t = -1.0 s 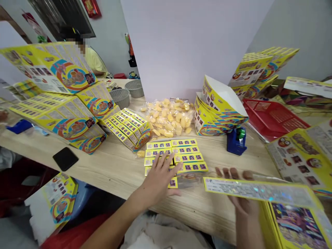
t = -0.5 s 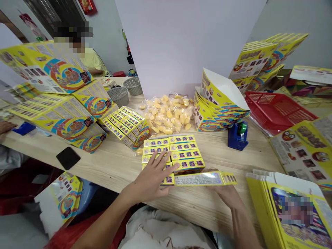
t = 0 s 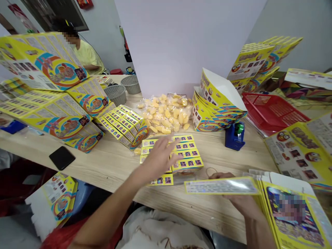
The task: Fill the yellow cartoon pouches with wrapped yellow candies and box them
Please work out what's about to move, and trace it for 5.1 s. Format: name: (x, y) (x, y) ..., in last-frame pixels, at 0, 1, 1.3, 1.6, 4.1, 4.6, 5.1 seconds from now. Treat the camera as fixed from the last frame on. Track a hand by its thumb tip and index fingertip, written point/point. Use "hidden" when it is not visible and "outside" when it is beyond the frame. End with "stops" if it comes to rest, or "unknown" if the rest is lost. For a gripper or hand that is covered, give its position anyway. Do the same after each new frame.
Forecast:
small yellow cartoon candy box: (222, 187) (208, 179) (200, 173) (200, 167) (175, 168) stops
yellow display carton of candy boxes: (171, 159) (168, 157) (166, 155) (161, 170) stops
clear plastic bag: hidden hidden hidden hidden hidden (259, 111) (285, 71)
left hand: (184, 157)/(183, 141) (185, 159)/(186, 141) (192, 164)/(197, 151) (188, 182)/(200, 175) unknown
right hand: (221, 192)/(214, 180) (219, 176)/(205, 172) (201, 173)/(198, 166) (202, 172)/(202, 156) unknown

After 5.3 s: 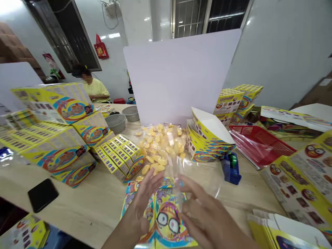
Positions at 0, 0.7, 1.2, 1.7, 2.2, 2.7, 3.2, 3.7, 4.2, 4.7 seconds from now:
clear plastic bag: (189, 181) (149, 220) (162, 199) (150, 205) (144, 224) (159, 207) (159, 223) (159, 247) (148, 244) outside
left hand: (148, 224)/(152, 173) (107, 208)/(119, 180) (148, 185)/(143, 151) (127, 170)/(125, 154) (141, 186)/(140, 169) (149, 185)/(150, 172) unknown
right hand: (186, 214)/(180, 216) (167, 193)/(169, 196) (175, 162)/(172, 164) (180, 199)/(182, 179) (214, 204)/(215, 203) (219, 202)/(221, 200) (326, 238)/(308, 228) (194, 216)/(182, 199) (192, 222)/(192, 214) (187, 235)/(178, 230)

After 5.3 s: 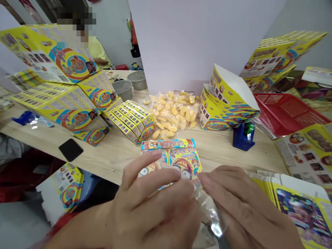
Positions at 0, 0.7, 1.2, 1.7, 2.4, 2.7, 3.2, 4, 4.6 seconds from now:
clear plastic bag: (206, 211) (202, 223) (193, 222) (184, 207) (190, 206) (180, 208) (208, 184) outside (254, 151)
left hand: (181, 196)/(195, 214) (196, 205)/(202, 202) (184, 196)/(193, 206) (185, 178)/(190, 183) (184, 171)/(190, 170) (177, 159)/(180, 168) unknown
right hand: (218, 201)/(199, 185) (213, 204)/(190, 184) (198, 190)/(180, 184) (194, 187)/(188, 183) (194, 180)/(180, 166) (190, 173)/(182, 167) (222, 148)/(223, 154) outside (241, 163)/(315, 167)

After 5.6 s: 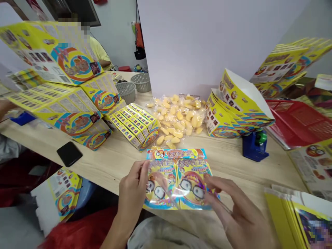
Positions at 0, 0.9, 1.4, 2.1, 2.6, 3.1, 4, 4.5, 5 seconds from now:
small yellow cartoon candy box: (195, 183) (195, 183) (195, 183) (195, 183) (190, 183) (198, 184) (198, 184) (232, 170) (285, 175)
yellow display carton of candy boxes: (177, 180) (177, 180) (177, 180) (177, 180) (177, 173) (179, 179) (179, 179) (213, 170) (249, 186)
clear plastic bag: (176, 201) (180, 179) (179, 177) (180, 180) (178, 182) (181, 194) (215, 204) (211, 200) (242, 193)
left hand: (148, 164)/(149, 166) (153, 155)/(152, 159) (152, 153)/(149, 160) (152, 152)/(148, 160) (173, 167)/(169, 150) (154, 169)/(150, 157) (192, 213)/(188, 213) (201, 223)/(194, 210) (211, 197)/(204, 201)
right hand: (208, 193)/(206, 183) (205, 154)/(204, 156) (206, 154)/(206, 159) (203, 153)/(206, 160) (187, 166)/(182, 150) (210, 166)/(205, 160) (247, 221)/(247, 230) (231, 206)/(228, 208) (270, 229)/(260, 224)

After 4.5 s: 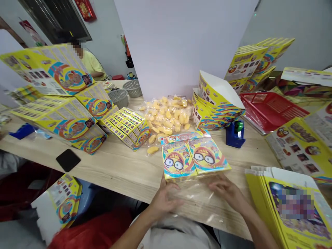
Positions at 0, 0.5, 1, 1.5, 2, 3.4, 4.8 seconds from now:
small yellow cartoon candy box: (207, 155) (241, 151) (232, 130) stops
yellow display carton of candy boxes: (193, 156) (217, 164) (213, 142) stops
clear plastic bag: (195, 183) (215, 172) (207, 154) (205, 151) (207, 155) (209, 151) (210, 150)
left hand: (184, 201)/(180, 194) (189, 177)/(185, 182) (184, 141)/(180, 147) (186, 143)/(182, 147) (192, 165)/(193, 153) (177, 143)/(179, 141) (231, 171)/(232, 175)
right hand: (210, 185)/(210, 189) (238, 197)/(234, 197) (232, 173)/(228, 176) (227, 169)/(223, 171) (232, 182)/(225, 177) (243, 181)/(240, 175) (236, 181)/(243, 162)

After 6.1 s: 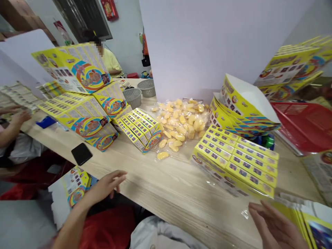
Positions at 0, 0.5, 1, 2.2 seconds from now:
clear plastic bag: (232, 176) (230, 170) (225, 167) (222, 163)
left hand: (126, 177)/(127, 176) (199, 164)/(196, 167) (199, 158)/(197, 162) (181, 142)/(180, 146)
right hand: (250, 209)/(259, 202) (257, 208)/(286, 203) (247, 193)/(244, 194) (252, 197)/(252, 210)

